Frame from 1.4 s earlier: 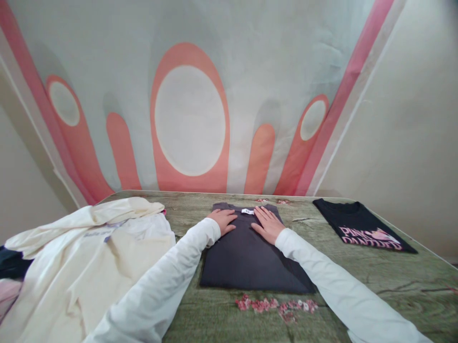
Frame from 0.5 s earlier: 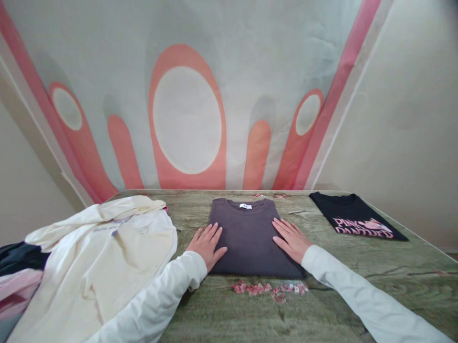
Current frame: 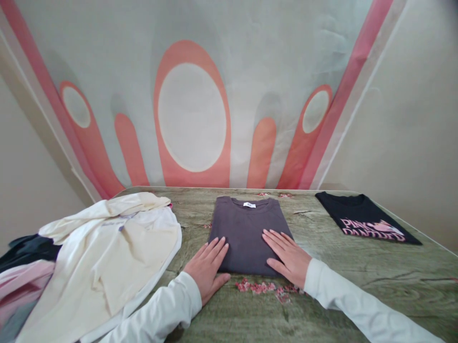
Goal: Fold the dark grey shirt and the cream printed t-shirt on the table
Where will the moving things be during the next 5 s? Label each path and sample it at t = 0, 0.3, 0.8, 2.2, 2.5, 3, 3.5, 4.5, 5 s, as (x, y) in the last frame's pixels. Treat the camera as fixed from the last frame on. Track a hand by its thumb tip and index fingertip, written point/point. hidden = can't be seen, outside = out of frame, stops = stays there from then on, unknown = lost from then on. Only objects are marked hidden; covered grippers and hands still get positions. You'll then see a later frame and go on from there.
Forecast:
dark grey shirt: (250, 235) (250, 235) (250, 235) (250, 235) (250, 235) (248, 232) (251, 230) (356, 202) (367, 221)
left hand: (228, 275)/(229, 246) (224, 269)/(223, 244) (225, 267)/(226, 244) (228, 213)/(229, 202) (225, 208)/(220, 196) (223, 199)/(214, 193) (229, 199)/(228, 197) (306, 165)/(307, 167) (339, 219)/(324, 206)
right hand: (270, 263)/(263, 237) (272, 256)/(268, 232) (275, 232)/(274, 216) (268, 236)/(266, 219) (270, 236)/(267, 220) (288, 237)/(292, 223) (282, 241)/(279, 238) unknown

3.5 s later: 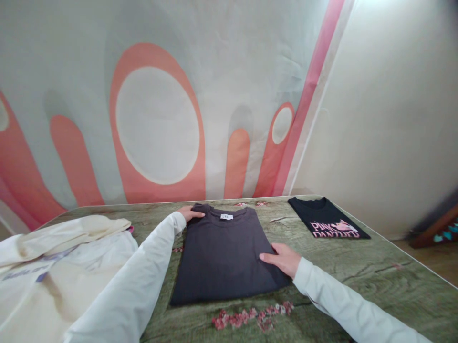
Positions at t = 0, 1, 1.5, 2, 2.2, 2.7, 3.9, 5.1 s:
dark grey shirt: (229, 252) (331, 208) (343, 222) (338, 231) stops
cream printed t-shirt: (47, 291) (47, 291) (47, 291) (47, 291) (47, 291) (47, 291) (48, 312) (192, 251)
left hand: (205, 216)/(203, 213) (279, 176)/(280, 177) (310, 226)/(297, 214) (312, 263)/(310, 250) (276, 265)/(276, 255) (218, 307)/(228, 281) (60, 252)/(48, 242) (192, 256)/(199, 236)

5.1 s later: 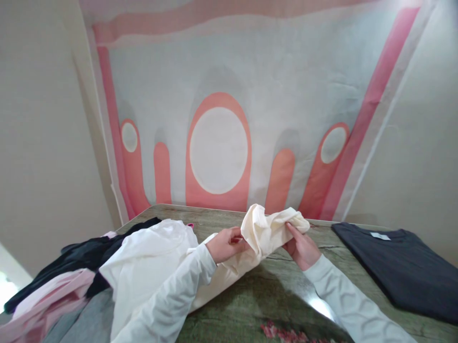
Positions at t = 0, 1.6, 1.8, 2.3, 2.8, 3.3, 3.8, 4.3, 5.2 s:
cream printed t-shirt: (247, 250) (268, 252) (267, 269) (266, 270) (270, 270) (294, 280) (294, 280) (280, 282) (275, 284)
left hand: (252, 252)/(254, 237) (216, 206)/(213, 192) (226, 230)/(224, 212) (231, 248)/(223, 230) (227, 228)/(223, 221) (237, 237)/(230, 225) (249, 269)/(251, 259) (239, 254)/(241, 252) (219, 293)/(221, 288)
right hand: (286, 223)/(282, 216) (335, 215)/(336, 209) (322, 225)/(321, 215) outside (358, 315)/(351, 320) (426, 308)/(420, 314) (374, 289)/(355, 276) (332, 275)/(334, 277) (321, 271)/(318, 263)

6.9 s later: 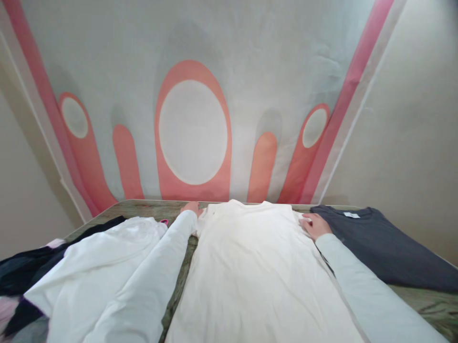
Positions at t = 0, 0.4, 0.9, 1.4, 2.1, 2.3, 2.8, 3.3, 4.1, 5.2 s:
left hand: (202, 211)/(200, 208) (206, 209)/(204, 210) (205, 207)/(203, 207) (205, 210)/(205, 211) (203, 208)/(202, 208) (198, 212)/(195, 211) (188, 209)/(189, 210) (189, 213)/(185, 213) (269, 251)/(266, 232) (264, 243)/(262, 230)

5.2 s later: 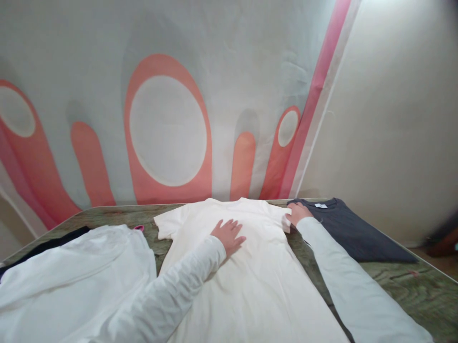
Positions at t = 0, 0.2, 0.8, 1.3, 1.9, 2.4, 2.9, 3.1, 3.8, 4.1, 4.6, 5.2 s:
left hand: (245, 239)/(243, 228) (235, 235)/(231, 222) stops
right hand: (285, 215)/(285, 209) (268, 219)/(266, 214) (244, 214)/(243, 208) (248, 227)/(245, 218) (286, 232)/(286, 226) (287, 241)/(285, 231) (286, 245)/(284, 234) (287, 247)/(283, 234) (305, 283)/(298, 269) (305, 283)/(302, 280) (309, 288)/(306, 288) (324, 309)/(320, 300)

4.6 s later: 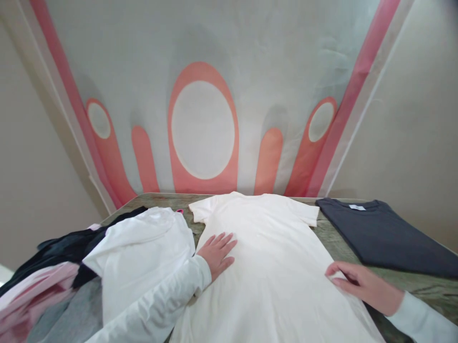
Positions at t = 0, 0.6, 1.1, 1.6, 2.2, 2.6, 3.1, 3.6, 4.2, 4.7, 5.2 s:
cream printed t-shirt: (261, 259) (261, 259) (261, 259) (261, 259) (261, 259) (261, 259) (261, 259) (261, 259) (261, 259) (261, 259) (257, 244)
left hand: (232, 257)/(236, 241) (212, 239)/(213, 232) (221, 210)/(223, 207) (239, 203)/(235, 198) (231, 194)/(230, 192) (229, 194)/(228, 194) (233, 196)/(235, 196) (244, 201)/(240, 194) (244, 200)/(238, 193) (248, 202)/(246, 194) (310, 239)/(303, 222)
right hand: (332, 279)/(329, 279) (346, 299)/(343, 292) (306, 231)/(300, 230) (266, 205)/(266, 200) (268, 204)/(270, 198) (271, 203)/(274, 197) (278, 201)/(279, 197) (275, 202)/(276, 198) (282, 217)/(282, 209) (312, 209)/(308, 208) (317, 210)/(319, 204)

